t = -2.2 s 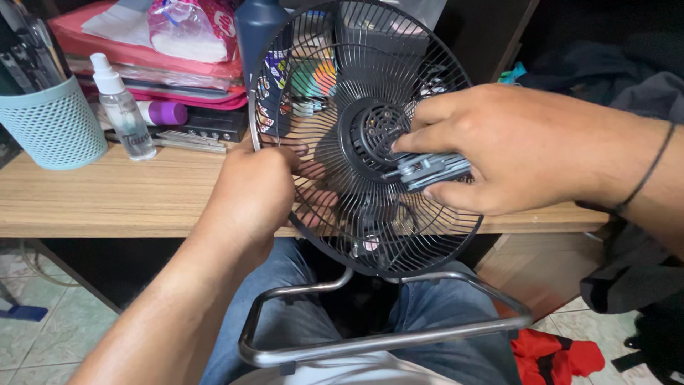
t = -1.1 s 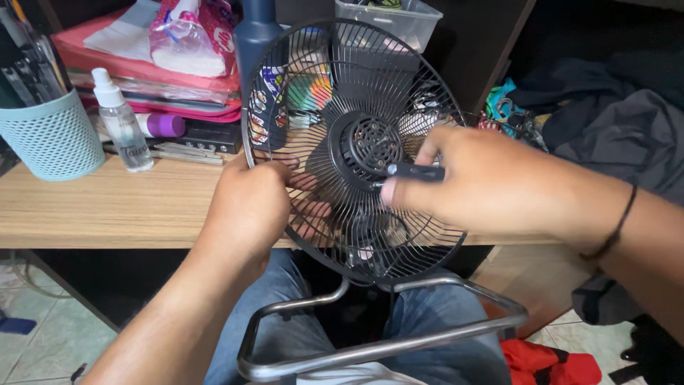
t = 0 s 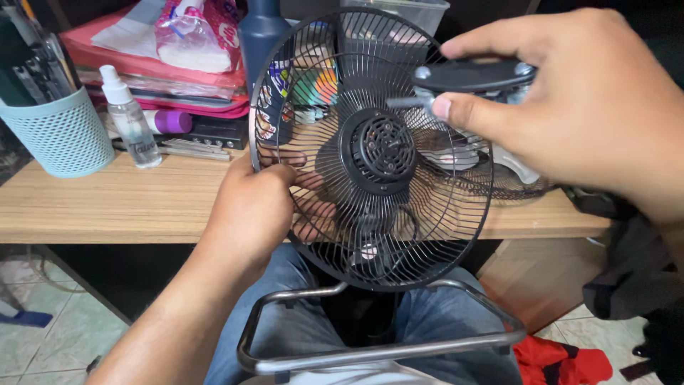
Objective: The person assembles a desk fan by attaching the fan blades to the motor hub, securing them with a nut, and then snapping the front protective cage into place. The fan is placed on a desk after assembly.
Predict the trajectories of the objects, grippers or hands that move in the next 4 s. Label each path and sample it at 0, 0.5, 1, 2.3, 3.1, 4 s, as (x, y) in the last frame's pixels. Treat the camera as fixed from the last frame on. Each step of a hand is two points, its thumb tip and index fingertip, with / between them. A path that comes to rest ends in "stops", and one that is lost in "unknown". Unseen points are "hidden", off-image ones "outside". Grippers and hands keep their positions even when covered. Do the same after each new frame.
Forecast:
black desk fan body with rear cage and metal stand: (374, 169) (374, 171) (376, 171) (377, 172) (351, 163) (383, 170)
folding multi-tool screwdriver: (473, 80) (440, 85) (431, 97) (416, 86) (499, 122) (502, 155)
left hand: (291, 168)/(314, 158) (291, 167)/(312, 156) (290, 168)/(314, 156) (293, 184)/(317, 160) (263, 178)/(280, 168) (295, 171)/(310, 161)
right hand: (443, 116)/(450, 70) (446, 107)/(421, 73) (463, 101)/(410, 87) (407, 110)/(410, 80) (508, 97)/(483, 107) (515, 136)/(493, 137)

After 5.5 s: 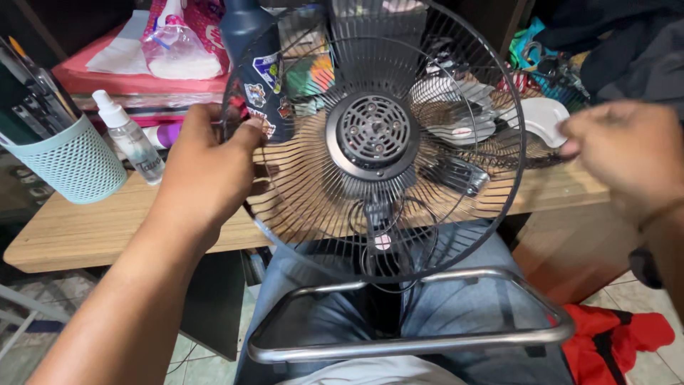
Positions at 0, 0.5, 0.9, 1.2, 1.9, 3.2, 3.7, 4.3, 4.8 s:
black desk fan body with rear cage and metal stand: (374, 160) (370, 153) (376, 158) (381, 157) (386, 151) stops
silver three-blade fan propeller: (494, 115) (501, 110) (535, 58) outside (532, 55) (457, 103) (437, 117) (436, 124) (382, 108)
left hand: (257, 121)/(240, 113) (267, 120)/(229, 51) (362, 134)/(356, 121) (388, 123)/(373, 117) (384, 123)/(376, 112) (351, 104)/(361, 88) (376, 128)/(373, 111) (382, 124)/(376, 111) (362, 102)/(356, 102)
right hand: (569, 129)/(569, 129) (541, 115)/(536, 85) (590, 56)/(596, 54) (658, 36)/(651, 36) (617, 91)/(603, 79) (554, 113)/(529, 102) (521, 100)/(502, 89) (519, 107)/(500, 96) (456, 92)/(439, 86)

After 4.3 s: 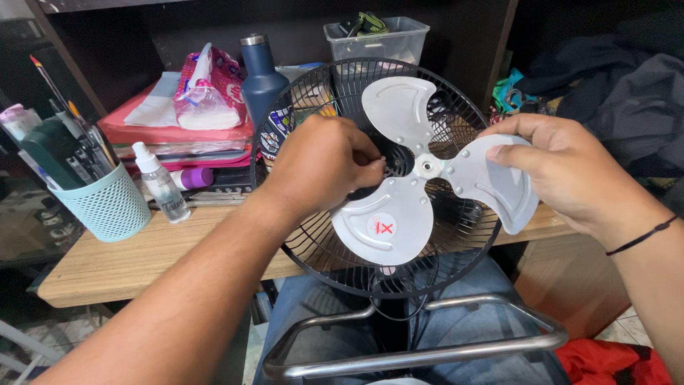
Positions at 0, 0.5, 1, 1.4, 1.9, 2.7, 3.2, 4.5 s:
silver three-blade fan propeller: (426, 166) (378, 154) (383, 155) (382, 161) (419, 140) (404, 154) (391, 154) (385, 157)
left hand: (379, 168)/(374, 158) (362, 152)/(358, 152) (367, 159)/(353, 155) (373, 167)/(350, 158) (354, 156)/(368, 140) (371, 168)/(376, 157) (348, 158)/(354, 159) (377, 159)/(373, 164)
right hand: (493, 151)/(478, 142) (440, 141)/(426, 136) (444, 136)/(429, 130) (441, 142)/(428, 134) (480, 119)/(464, 110) (468, 134)/(452, 125) (452, 133)/(439, 124) (440, 136)/(429, 129)

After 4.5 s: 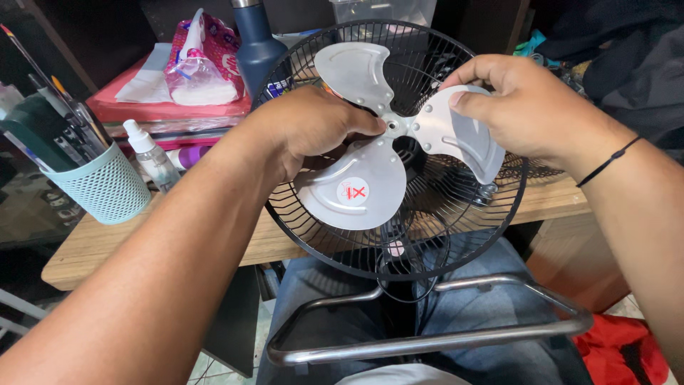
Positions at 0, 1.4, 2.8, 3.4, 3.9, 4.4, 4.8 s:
black desk fan body with rear cage and metal stand: (392, 166) (391, 159) (380, 153) (370, 148) stops
folding multi-tool screwdriver: (471, 190) (471, 190) (448, 152) (409, 133) (399, 133) stops
silver three-blade fan propeller: (392, 125) (393, 125) (374, 109) (356, 105) stops
left hand: (383, 127)/(379, 133) (390, 126)/(378, 131) (367, 110)/(360, 117) (353, 105)/(344, 116) stops
right hand: (453, 100)/(441, 93) (583, 97)/(576, 93) (449, 171)/(462, 133) (401, 153)/(413, 123) (390, 155)/(405, 120) (389, 158)/(408, 120) (392, 159)/(412, 119)

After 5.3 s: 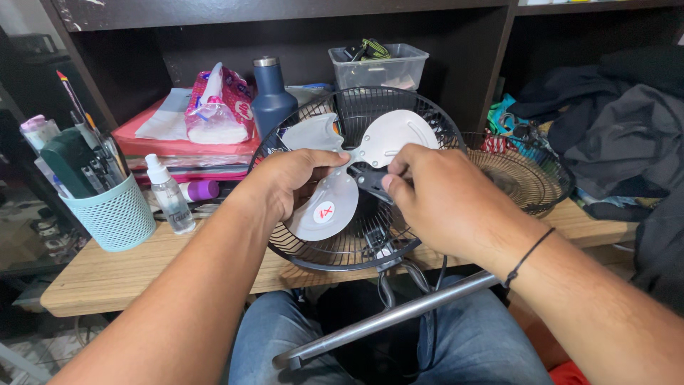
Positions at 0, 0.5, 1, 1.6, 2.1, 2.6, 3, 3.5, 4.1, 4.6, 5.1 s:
folding multi-tool screwdriver: (383, 186) (394, 191) (392, 206) (394, 199) (389, 198) (396, 206) (392, 207) (399, 196) (390, 195) (388, 188) (393, 196)
silver three-blade fan propeller: (352, 156) (360, 159) (362, 159) (363, 161) (362, 160) (364, 162) stops
left hand: (349, 159)/(341, 167) (357, 161)/(349, 168) (359, 159)/(351, 168) (361, 162)/(352, 169) (360, 162)/(350, 167) (361, 162)/(353, 169) (361, 162)/(354, 170) (359, 163)/(354, 169) (358, 162)/(353, 170) (357, 164)/(352, 169) (361, 165)/(354, 174)
right hand: (386, 182)/(399, 180) (394, 191)/(407, 177) (389, 221)/(392, 173) (388, 228)/(408, 185) (381, 202)/(397, 214) (398, 185)/(403, 176) (388, 177)/(402, 190) (388, 220)/(413, 188) (385, 193)/(405, 192) (384, 205)/(406, 194) (389, 214)/(407, 192)

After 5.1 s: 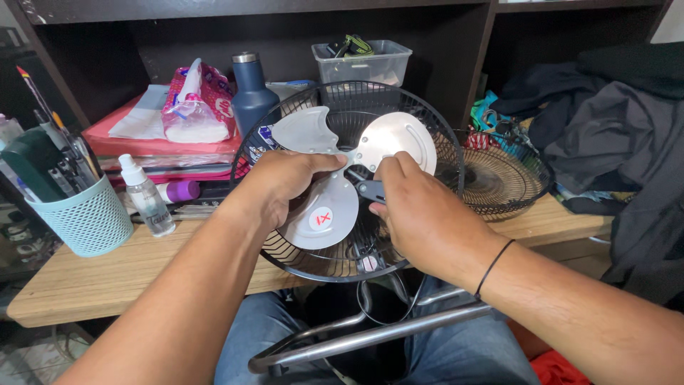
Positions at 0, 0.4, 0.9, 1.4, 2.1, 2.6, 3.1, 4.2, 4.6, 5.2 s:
black desk fan body with rear cage and metal stand: (354, 195) (353, 193) (353, 193) (353, 192) (352, 194) (362, 198) (372, 204) stops
folding multi-tool screwdriver: (376, 191) (372, 178) (368, 191) (372, 179) (409, 176) (459, 145) (490, 187) (520, 200) (509, 201) (511, 190)
silver three-blade fan propeller: (349, 158) (347, 156) (347, 157) (347, 155) (348, 157) (354, 167) (369, 174) (372, 182) stops
left hand: (343, 161)/(337, 169) (339, 158)/(338, 167) (342, 158)/(337, 165) (341, 157)/(338, 166) (340, 159)/(335, 167) (349, 170)/(343, 174) (367, 185)/(355, 180) (265, 155)/(271, 155) (268, 157)/(271, 156) (273, 156)/(262, 148)
right hand: (373, 210)/(390, 187) (366, 189)/(385, 182) (367, 176)/(383, 183) (364, 184)/(382, 173) (400, 198)/(412, 142) (435, 173)/(455, 161) (458, 197)/(470, 190) (496, 231)/(507, 209) (486, 228)/(489, 204) (477, 205)/(482, 166)

